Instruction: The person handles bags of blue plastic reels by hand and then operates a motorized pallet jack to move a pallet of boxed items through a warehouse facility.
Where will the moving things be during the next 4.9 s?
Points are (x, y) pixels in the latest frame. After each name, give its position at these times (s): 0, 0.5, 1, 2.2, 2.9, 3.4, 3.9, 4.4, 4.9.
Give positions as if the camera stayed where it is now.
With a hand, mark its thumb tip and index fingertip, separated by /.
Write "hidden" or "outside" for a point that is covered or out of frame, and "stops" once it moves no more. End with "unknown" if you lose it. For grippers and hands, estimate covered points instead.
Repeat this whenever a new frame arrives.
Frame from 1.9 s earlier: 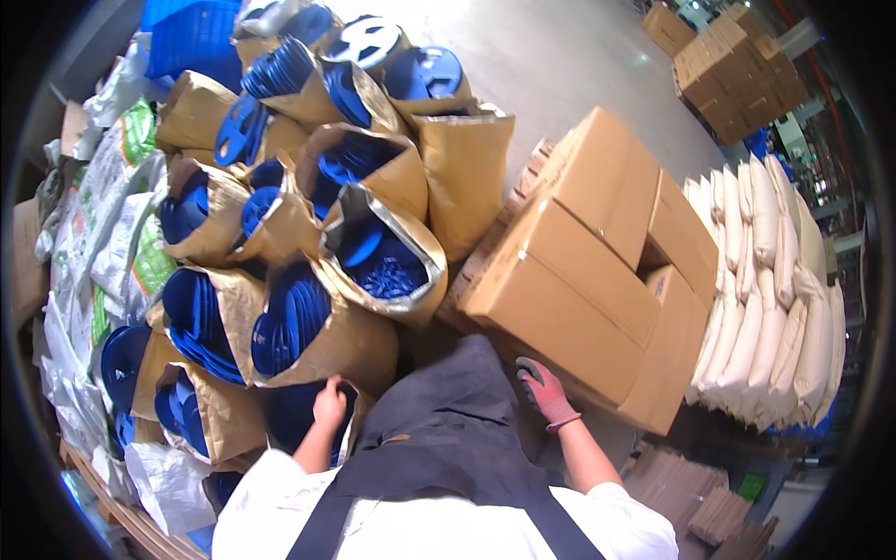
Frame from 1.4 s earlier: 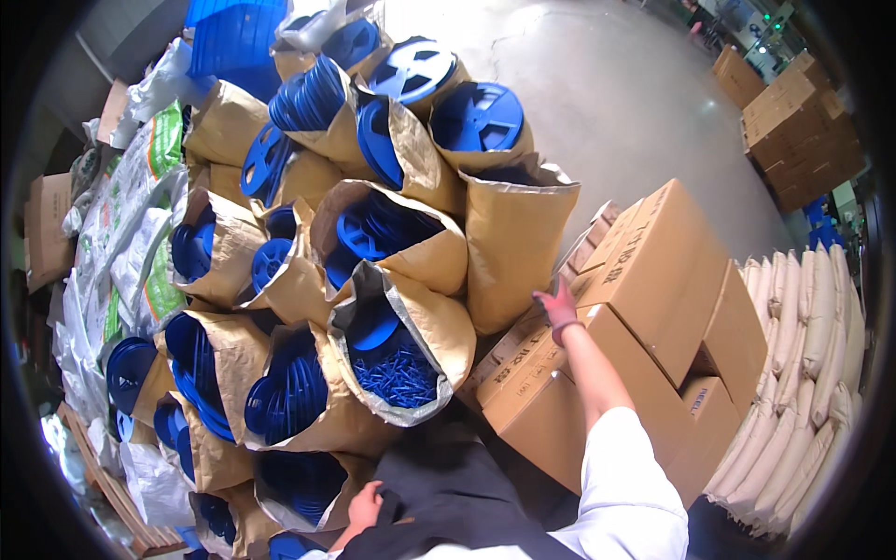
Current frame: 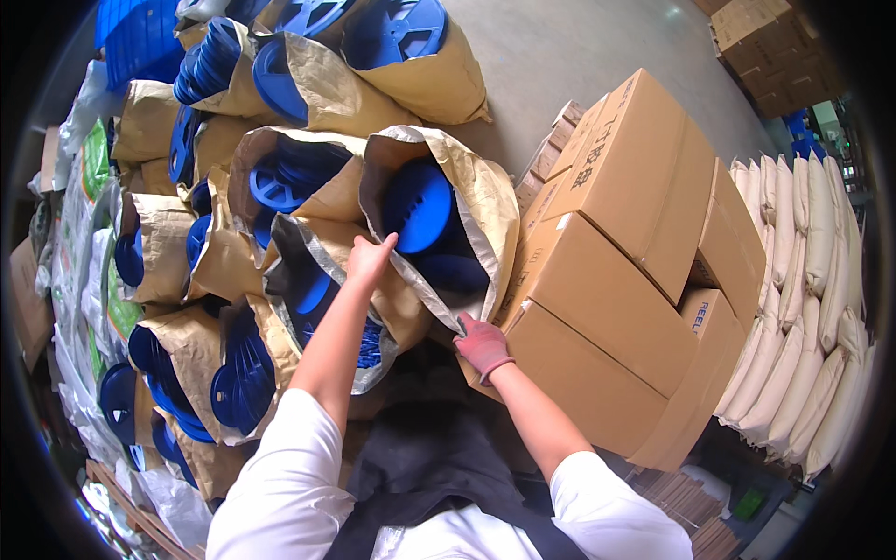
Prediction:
brown paper sack partly filled with blue reels: (441, 224) (456, 215) (475, 139) (175, 247) (183, 265) (172, 258) stops
silver-lined sack of blue plastic scraps and reels: (333, 305) (333, 305) (333, 305) (333, 305) (333, 305) (333, 305) (336, 299) (389, 258) (369, 261)
left hand: (393, 237)/(367, 243) (399, 269)/(396, 278) (298, 152)/(308, 158) (137, 341)/(142, 322) (202, 388)/(204, 381) (313, 343)/(322, 360) (315, 353)/(320, 361) (300, 283)/(304, 289) (289, 291)/(292, 300)
right hand: (456, 339)/(463, 323) (507, 215)/(551, 193) (644, 139)/(630, 126) (113, 370)/(93, 333) (443, 340)/(451, 324) (342, 320)/(357, 267) (385, 289)/(396, 275) (459, 288)/(455, 290) (424, 291)/(433, 286)

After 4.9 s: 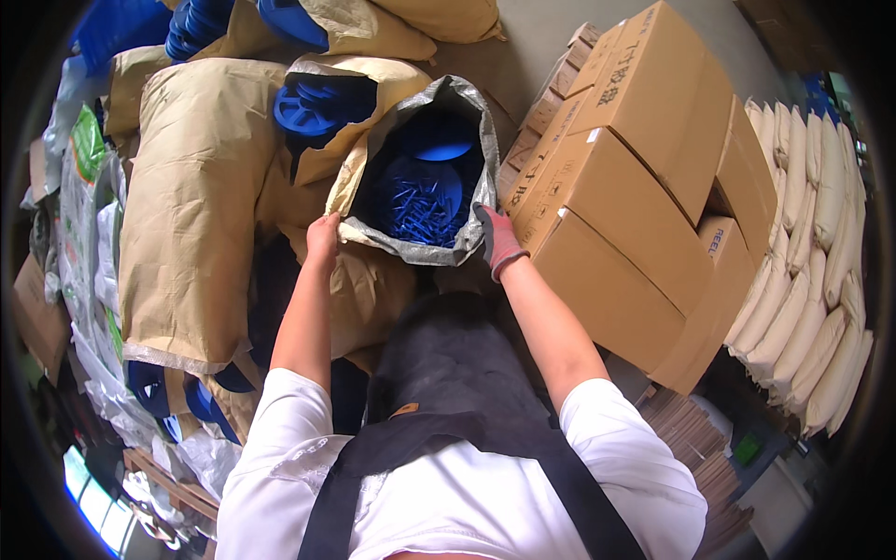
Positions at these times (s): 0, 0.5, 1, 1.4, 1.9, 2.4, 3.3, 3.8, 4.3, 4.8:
silver-lined sack of blue plastic scraps and reels: (420, 175) (425, 187) (424, 181) (461, 167) outside (473, 24) (496, 39) hidden hidden hidden
left hand: (337, 214)/(341, 222) (344, 230)/(348, 241) (375, 224)/(371, 231) (376, 213)/(383, 220) outside (420, 78)/(418, 84) (450, 68)/(437, 79) (587, 355)/(582, 347) (569, 503)/(570, 499) (463, 498)/(473, 489)
right hand: (476, 202)/(482, 198) (492, 223)/(497, 214) (493, 209)/(500, 204) (549, 228)/(552, 216) (690, 9)/(676, 4) (536, 21)/(536, 22) (576, 253)/(584, 250) (462, 467)/(466, 465) (381, 455)/(381, 452) (387, 449)/(375, 438)

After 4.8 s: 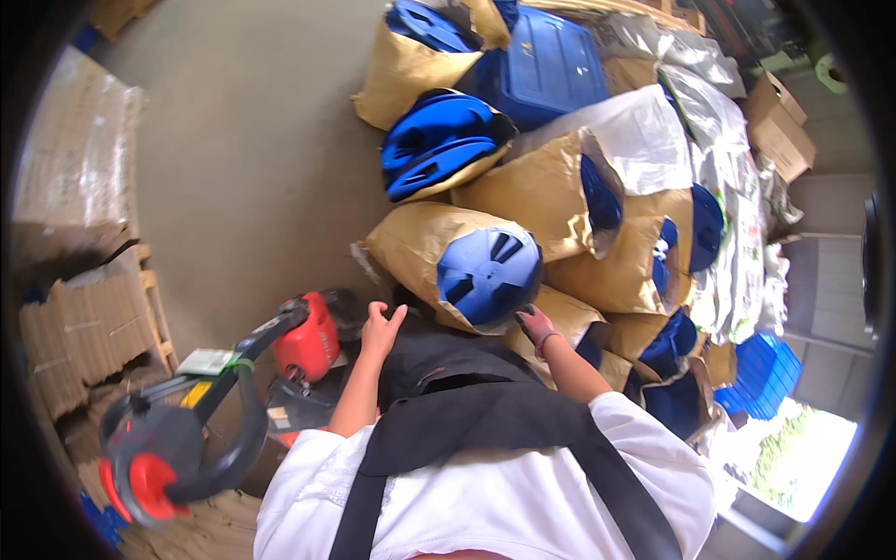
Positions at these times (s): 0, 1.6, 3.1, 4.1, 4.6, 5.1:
brown paper sack topped with a flat blue reel: (455, 259) (756, 267) (703, 289) stops
brown paper sack of upright blue reels: (445, 146) (445, 146) (445, 146) (452, 143) (465, 106) (519, 86)

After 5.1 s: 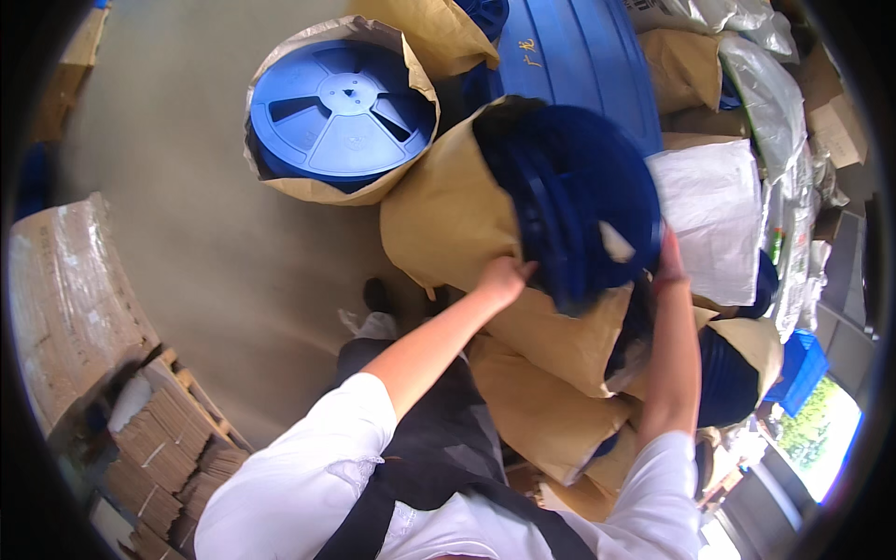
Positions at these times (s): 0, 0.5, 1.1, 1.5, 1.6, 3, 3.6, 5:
brown paper sack of upright blue reels: (518, 207) (464, 215) hidden hidden hidden (475, 233) stops
red and black motorized pallet jack: (340, 432) (340, 432) (340, 432) (340, 432) (340, 432) (300, 501) (298, 488) (293, 495)
left hand: (526, 266)/(511, 282) (468, 301)/(467, 300) (364, 447)/(366, 444) (332, 444)/(331, 437) (332, 450)/(331, 444) (145, 462)/(151, 443) (151, 428)/(155, 406) (152, 419)/(154, 395)
right hand: (658, 214)/(638, 206) (501, 215)/(528, 172) (267, 362)/(242, 341) (203, 441)/(201, 434) (206, 456)/(206, 451) (123, 447)/(132, 444) (133, 422)/(136, 423) (131, 410)/(139, 410)

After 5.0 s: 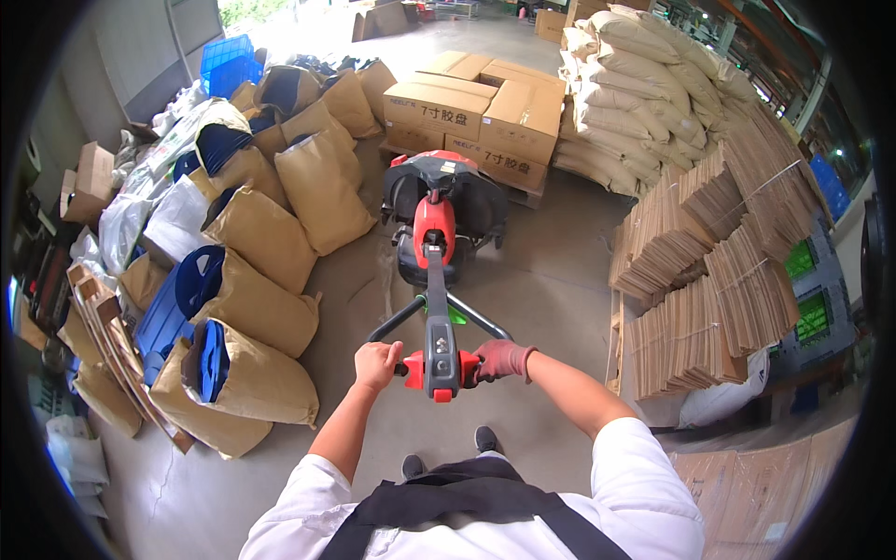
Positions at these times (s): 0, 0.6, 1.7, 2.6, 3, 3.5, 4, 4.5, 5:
red and black motorized pallet jack: (438, 221) (436, 220) (438, 253) (448, 283) (457, 294) (455, 293) (450, 275) stops
left hand: (400, 344)/(392, 361) (397, 350)/(388, 368) (438, 430)/(428, 445) (500, 466)/(489, 479) (529, 469)/(516, 485) (364, 380)/(390, 391) (335, 386)/(338, 385) (264, 343)/(267, 344) (269, 247)/(271, 250)
right hand: (475, 381)/(477, 375) (472, 389)/(478, 381) (517, 452)/(512, 438) (572, 471)/(568, 458) (601, 456)/(593, 449) (634, 278)/(628, 261) (523, 312)/(542, 292) (359, 206)/(363, 205) (318, 163)/(321, 147)

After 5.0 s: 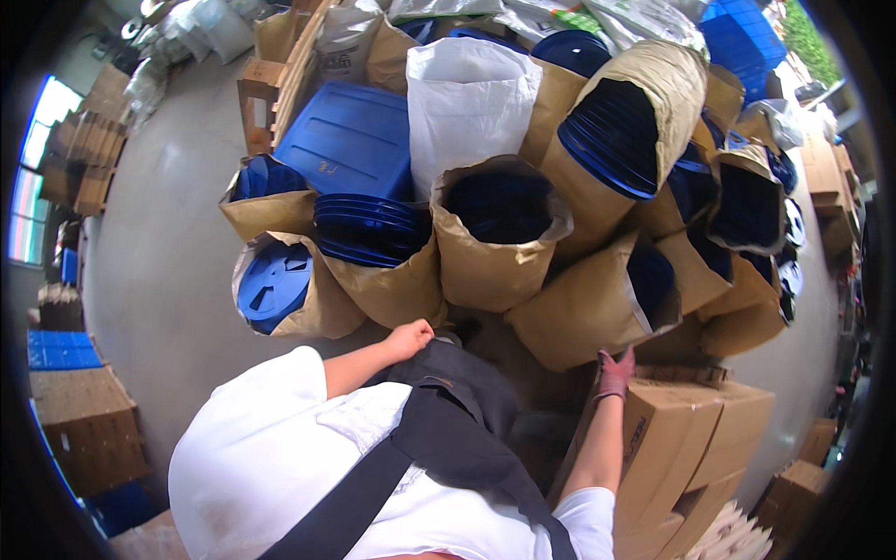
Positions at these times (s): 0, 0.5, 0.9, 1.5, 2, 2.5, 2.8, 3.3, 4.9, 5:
tall brown paper sack of blue reels: (595, 304) (598, 306) (614, 344) (627, 70) (410, 88) (411, 114) stops
red and black motorized pallet jack: (448, 492) (448, 492) (448, 492) (448, 492) (448, 492) (448, 492) (448, 492) (448, 492) (415, 514) (416, 511)
left hand: (428, 337)/(428, 337) (415, 389)/(414, 392) (485, 377)/(482, 378) (444, 187)/(411, 151) (321, 329)/(319, 320) (354, 309)/(355, 300) (410, 274)/(418, 267) (456, 403)/(475, 398) outside outside
right hand: (600, 352)/(631, 345) (614, 328)/(619, 316) (676, 377)/(687, 350) unknown

